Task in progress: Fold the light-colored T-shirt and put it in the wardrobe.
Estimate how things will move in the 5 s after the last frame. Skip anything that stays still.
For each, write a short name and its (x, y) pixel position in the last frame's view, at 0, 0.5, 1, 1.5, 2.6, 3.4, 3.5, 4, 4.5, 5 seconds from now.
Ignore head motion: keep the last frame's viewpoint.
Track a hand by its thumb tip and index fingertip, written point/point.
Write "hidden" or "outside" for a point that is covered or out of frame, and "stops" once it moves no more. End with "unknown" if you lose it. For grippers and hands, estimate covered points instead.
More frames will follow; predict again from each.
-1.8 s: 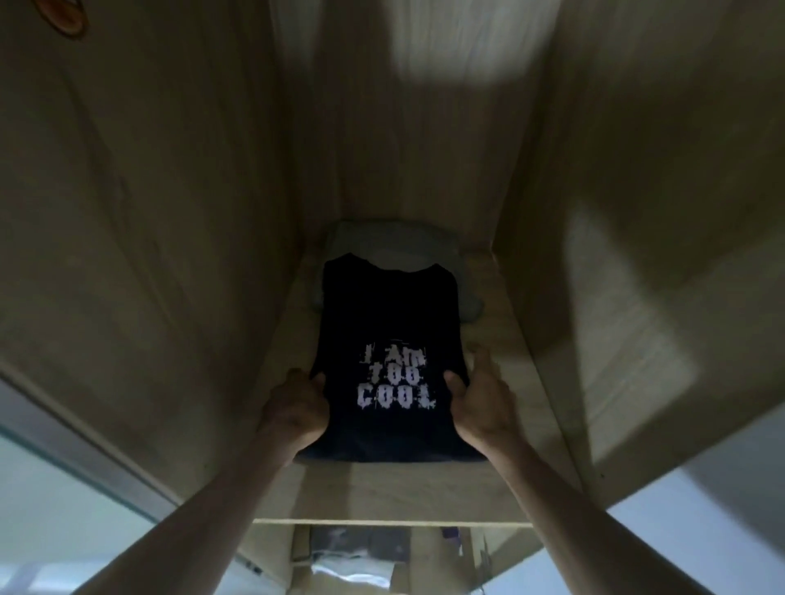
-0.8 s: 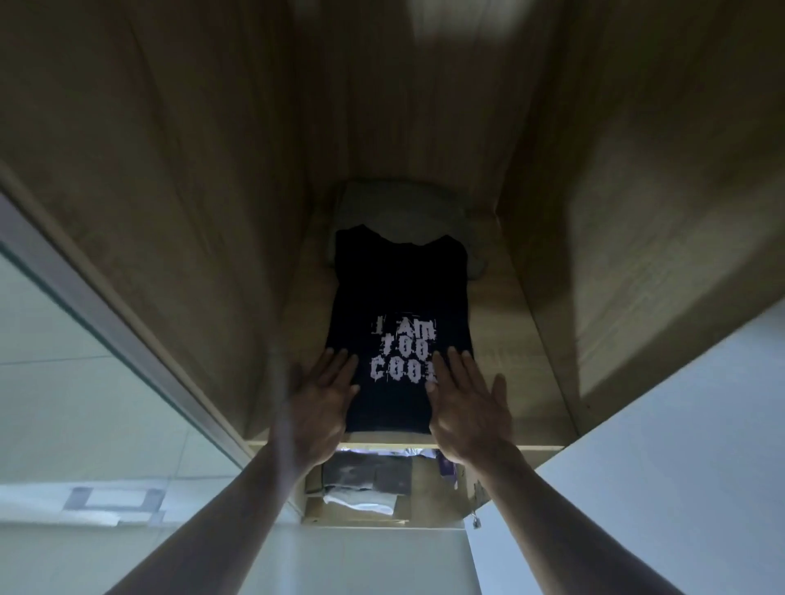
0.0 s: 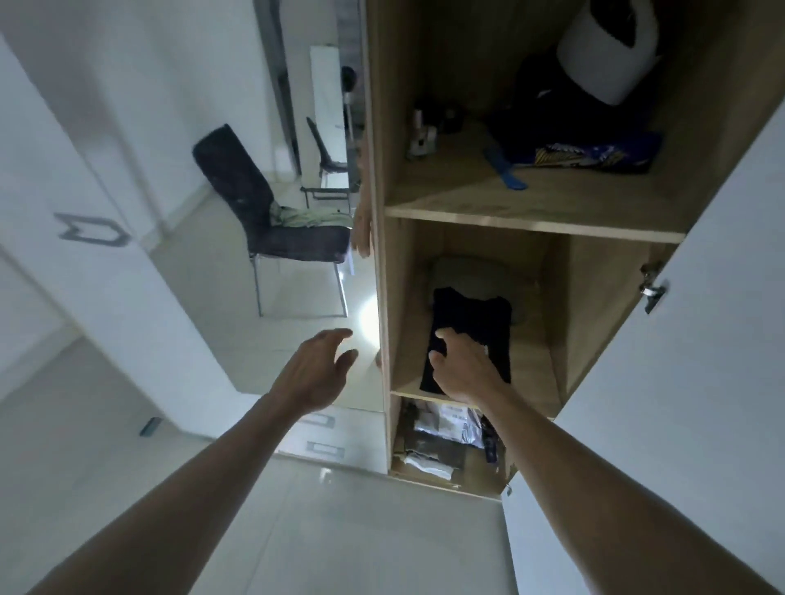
left hand: (354, 349)/(349, 327) outside unknown
right hand: (434, 350)/(439, 329) (126, 580)/(126, 546) unknown

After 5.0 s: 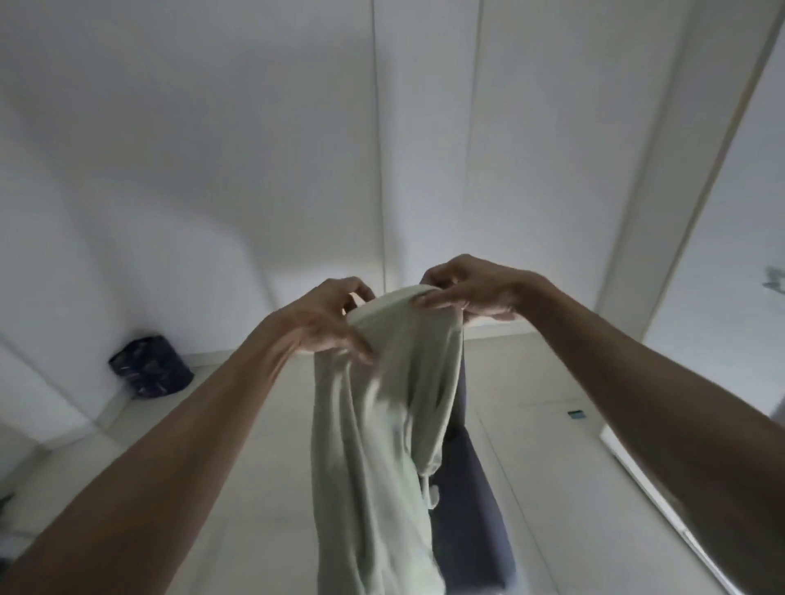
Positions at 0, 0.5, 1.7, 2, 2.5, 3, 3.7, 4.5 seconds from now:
light green T-shirt: (383, 436) (315, 495) outside outside outside outside (427, 507) (423, 522)
left hand: (374, 364)/(370, 318) (241, 424)/(234, 410) (280, 572)/(272, 554) outside outside (335, 509)/(332, 527) (354, 447)/(353, 451) (376, 489)/(368, 482)
right hand: (418, 309)/(420, 311) (441, 333)/(448, 326) outside outside outside (614, 499)/(619, 502) (481, 439)/(481, 438) (457, 474)/(460, 456)

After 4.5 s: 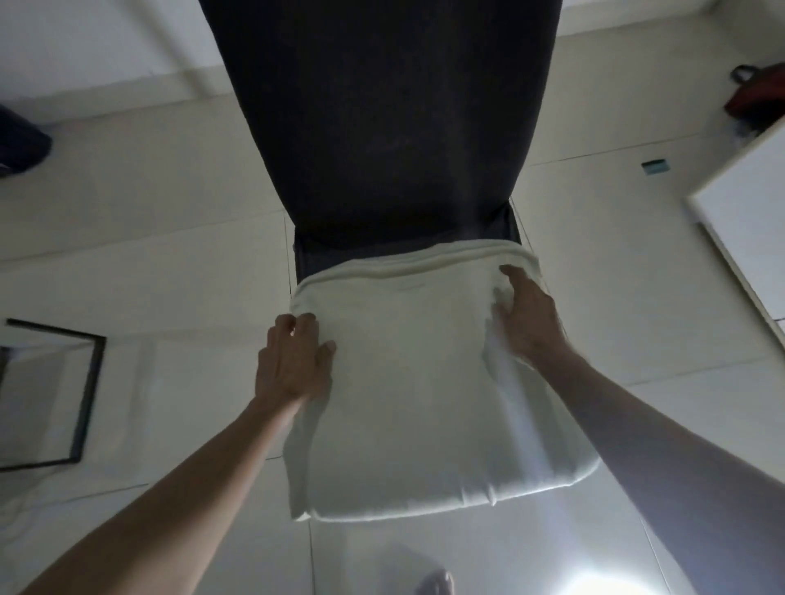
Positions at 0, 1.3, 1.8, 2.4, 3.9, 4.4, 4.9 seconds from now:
light green T-shirt: (423, 386) (411, 378) (414, 402) (423, 393) (455, 362) (439, 356) (439, 353)
left hand: (329, 341)/(312, 325) (293, 454)/(290, 447) (311, 477)/(320, 470) (312, 397)/(332, 387) (459, 301)/(464, 247) (349, 261)/(342, 267) (351, 275)/(344, 256)
right hand: (498, 305)/(504, 267) (311, 507)/(319, 516) (288, 489)/(316, 516) (362, 529)/(352, 533) (441, 384)/(477, 362) (471, 294)/(484, 296) (463, 305)/(515, 299)

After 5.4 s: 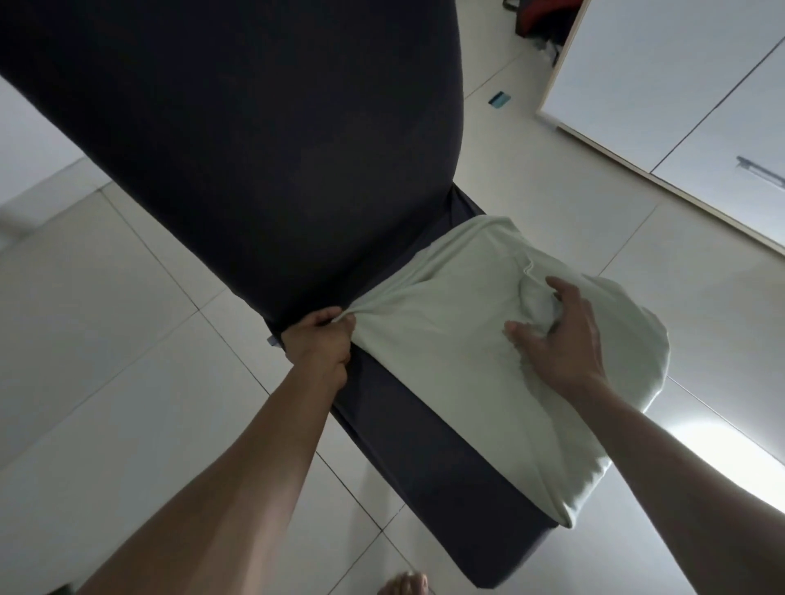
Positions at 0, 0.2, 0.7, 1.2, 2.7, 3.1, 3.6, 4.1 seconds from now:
light green T-shirt: (503, 350) (507, 347) (523, 353) (513, 370) (505, 370) (506, 370) (504, 367) (498, 365)
left hand: (352, 312)/(343, 308) (357, 307)/(339, 318) (451, 375)/(427, 381) (421, 394)/(400, 383) (487, 304)/(472, 282) (507, 293)/(491, 285) (450, 286)/(463, 253) (416, 320)/(411, 292)
right hand: (510, 323)/(547, 279) (553, 373)/(587, 351) (566, 525)/(565, 498) (535, 575)/(544, 524) (542, 340)/(561, 317) (530, 325)/(555, 320) (504, 347)/(503, 326) (478, 393)/(490, 370)

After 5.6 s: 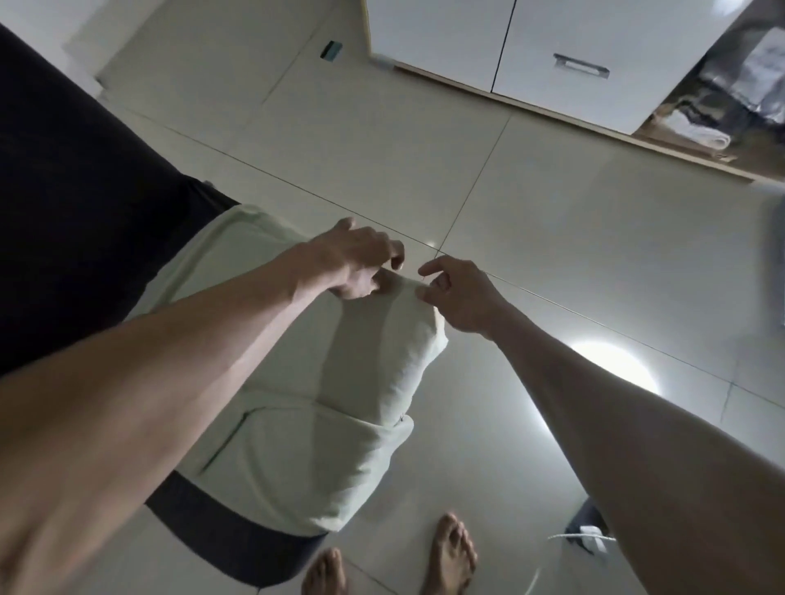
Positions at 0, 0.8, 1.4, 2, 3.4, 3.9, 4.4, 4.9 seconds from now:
light green T-shirt: (300, 374) (290, 371) (248, 405) (197, 391) (239, 393) (210, 382) (167, 410) (195, 400)
left hand: (388, 279)/(399, 264) (278, 191)/(265, 193) (138, 340)/(139, 356) (134, 437)/(133, 421) (172, 270)/(189, 254) (120, 309)/(120, 301) (103, 436)/(111, 424) (95, 441)/(104, 414)
right hand: (420, 288)/(420, 276) (457, 334)/(470, 330) (432, 468)/(406, 429) (195, 427)/(203, 388) (270, 329)/(270, 302) (179, 470)/(165, 414) (133, 440)/(134, 444) (197, 460)/(177, 434)

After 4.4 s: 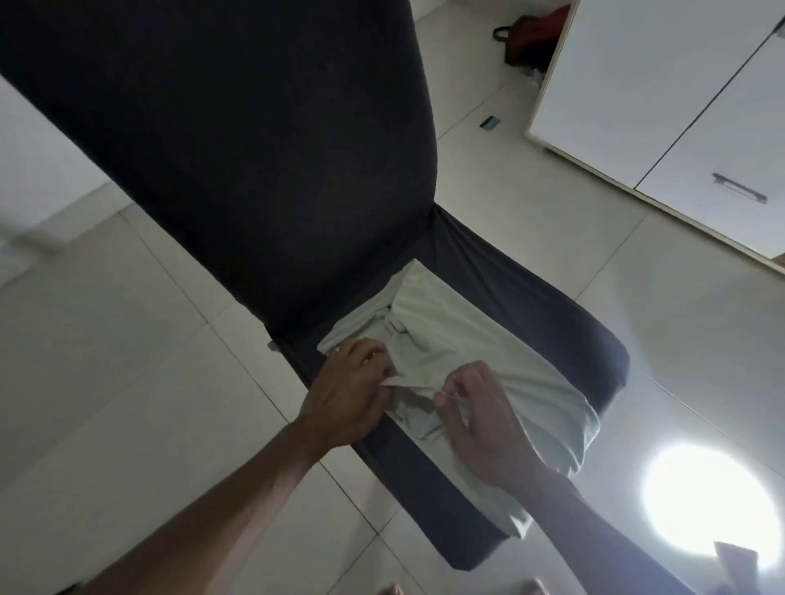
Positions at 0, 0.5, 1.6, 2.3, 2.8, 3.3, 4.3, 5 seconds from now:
light green T-shirt: (460, 380) (456, 379) (473, 382) (466, 382) (462, 385) (483, 394) (483, 419) (494, 425)
left hand: (387, 385)/(390, 378) (359, 389)/(369, 369) (384, 355)/(379, 366) (407, 318)/(398, 321) (491, 396)/(488, 376) (492, 416)/(504, 412) (475, 514)/(485, 528) (547, 535)/(527, 538)
right hand: (442, 395)/(447, 398) (452, 429)/(439, 402) (445, 450)/(444, 421) (500, 371)/(509, 378) (557, 455)/(569, 442) (604, 494)/(591, 475) (598, 438)/(602, 431) (593, 477)/(595, 464)

